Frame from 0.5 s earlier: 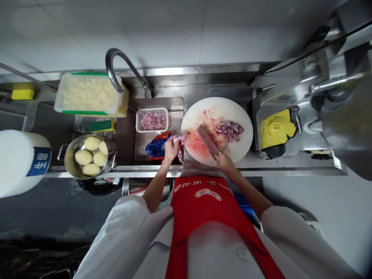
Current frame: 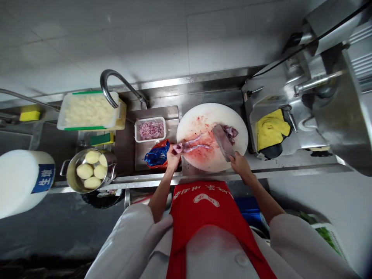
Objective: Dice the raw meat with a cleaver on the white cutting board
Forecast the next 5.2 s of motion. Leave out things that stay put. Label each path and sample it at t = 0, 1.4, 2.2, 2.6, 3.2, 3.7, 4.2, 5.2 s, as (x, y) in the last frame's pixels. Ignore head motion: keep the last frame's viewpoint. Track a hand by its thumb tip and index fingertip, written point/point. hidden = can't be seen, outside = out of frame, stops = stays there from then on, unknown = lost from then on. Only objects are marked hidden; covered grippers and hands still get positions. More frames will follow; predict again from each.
steel cleaver: (224, 143) (220, 135) (204, 131) (201, 128) (201, 125) (200, 142) (199, 121) (244, 149)
piece of raw meat: (184, 146) (179, 152) (195, 146) (195, 145) (194, 148) (194, 150) stops
left hand: (184, 148)/(181, 145) (181, 156)/(177, 153) (187, 156)/(185, 152) (187, 154)/(184, 152) (187, 155)/(184, 153) (187, 153)/(186, 153) (188, 155)/(185, 148) (214, 144)/(216, 143)
right hand: (231, 156)/(232, 156) (224, 145)/(225, 145) (211, 147)/(213, 145) (208, 145)/(210, 144) (208, 141)/(210, 140) (207, 158)/(209, 156) (204, 134)/(205, 131) (243, 165)/(242, 165)

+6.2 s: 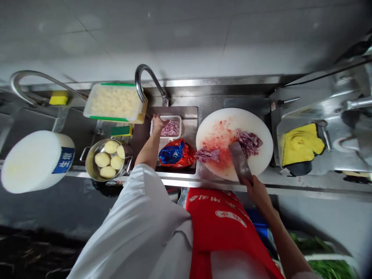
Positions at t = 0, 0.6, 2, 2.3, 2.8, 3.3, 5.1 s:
steel cleaver: (240, 162) (240, 159) (227, 144) (227, 142) (224, 142) (237, 134) (236, 144)
piece of raw meat: (208, 155) (215, 153) (215, 154) (215, 153) stops
left hand: (174, 119)/(169, 117) (217, 156)/(217, 151) (217, 155)/(218, 154) (216, 154)/(217, 153) (220, 156)/(221, 155) (213, 155)/(212, 154) (217, 163)/(215, 160)
right hand: (245, 181)/(245, 182) (245, 176)/(245, 177) (234, 162)/(234, 162) (235, 160)/(235, 160) (232, 160)/(232, 160) (239, 159)/(242, 156) (239, 161)/(239, 162)

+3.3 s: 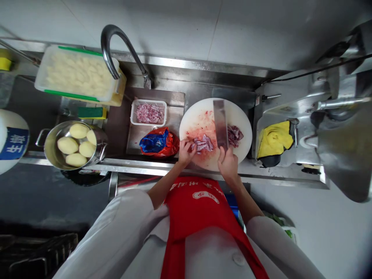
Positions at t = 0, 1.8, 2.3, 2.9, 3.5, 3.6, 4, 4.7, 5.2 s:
steel cleaver: (221, 126) (219, 136) (212, 142) (209, 132) (209, 149) (217, 148) (231, 157) (229, 148) (216, 142)
left hand: (196, 145)/(195, 144) (200, 153)/(198, 151) (196, 149)/(196, 147) (197, 149)/(197, 148) (193, 143)/(192, 143) (194, 140)/(194, 139) (209, 149)/(214, 150) (211, 143)/(210, 142) (209, 153)/(209, 151)
right hand: (220, 150)/(223, 148) (220, 152)/(220, 153) (219, 159)/(220, 157) (213, 153)/(215, 151) (215, 167)/(216, 166) (222, 166)/(222, 166) (234, 173)/(233, 174) (232, 163)/(232, 164) (223, 162)/(223, 160)

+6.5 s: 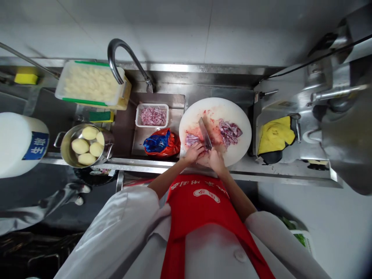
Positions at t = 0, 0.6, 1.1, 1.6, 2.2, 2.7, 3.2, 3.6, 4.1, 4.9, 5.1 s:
steel cleaver: (206, 134) (203, 133) (204, 129) (232, 129) (256, 144) (223, 146) (217, 144) (225, 143) (215, 140) (224, 110) (209, 134)
piece of raw meat: (195, 141) (197, 139) (195, 141) (192, 141) (192, 141) (192, 141) (192, 141) (207, 138) (203, 142) stops
handful of diced meat: hidden (211, 141) (206, 143) (202, 144) (212, 143) hidden hidden hidden hidden hidden hidden
left hand: (204, 151)/(205, 149) (195, 147)/(196, 145) (202, 160)/(203, 154) (208, 150)/(202, 150) (217, 146)/(216, 144) unknown
right hand: (210, 150)/(210, 148) (205, 152)/(208, 149) (206, 142)/(209, 139) (251, 167)/(252, 159) (249, 160)/(250, 160) (225, 160)/(226, 162) (220, 159)/(220, 160) (229, 159)/(229, 160) (224, 156)/(224, 153) (221, 140)/(224, 138) (214, 147)/(215, 145)

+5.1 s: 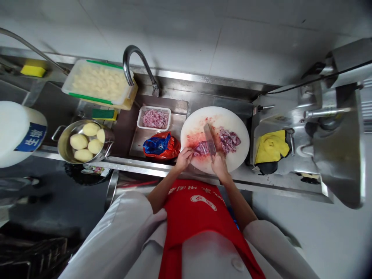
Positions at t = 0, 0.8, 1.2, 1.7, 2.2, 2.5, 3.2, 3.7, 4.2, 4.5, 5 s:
steel cleaver: (210, 140) (199, 143) (202, 137) (198, 140) (251, 154) (246, 155) (214, 141) (221, 142) (222, 118) (208, 138) (209, 138)
piece of raw meat: (202, 148) (198, 153) (197, 151) (200, 151) (210, 145) (207, 145) (205, 147) (207, 146) (206, 145) (206, 147) (207, 149)
left hand: (193, 153)/(196, 151) (192, 154)/(195, 153) (187, 154)/(190, 153) (196, 155)/(198, 153) (213, 148)/(208, 142) (210, 148)/(211, 142) (208, 149)/(206, 145) (208, 150)/(209, 146) stops
right hand: (215, 153)/(216, 152) (204, 156)/(205, 155) (207, 153)/(209, 152) (205, 156)/(206, 155) (246, 171)/(246, 171) (244, 171)/(243, 173) (223, 156)/(224, 155) (228, 157)/(228, 155) (221, 146)/(223, 145) (215, 154)/(216, 153) (217, 154)/(217, 153)

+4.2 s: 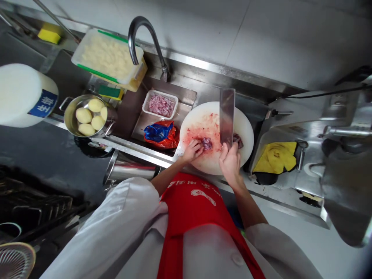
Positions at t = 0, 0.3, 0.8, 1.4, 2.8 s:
steel cleaver: (227, 119) (208, 137) (209, 137) (209, 137) (261, 145)
left hand: (204, 149)/(205, 148) (204, 149)/(206, 148) (205, 149)/(206, 147) (205, 149)/(206, 149) (226, 185)/(226, 187)
right hand: (219, 148)/(222, 147) (212, 155)/(213, 154) (214, 155)/(215, 154) (212, 154)/(213, 154) (251, 164)/(254, 162)

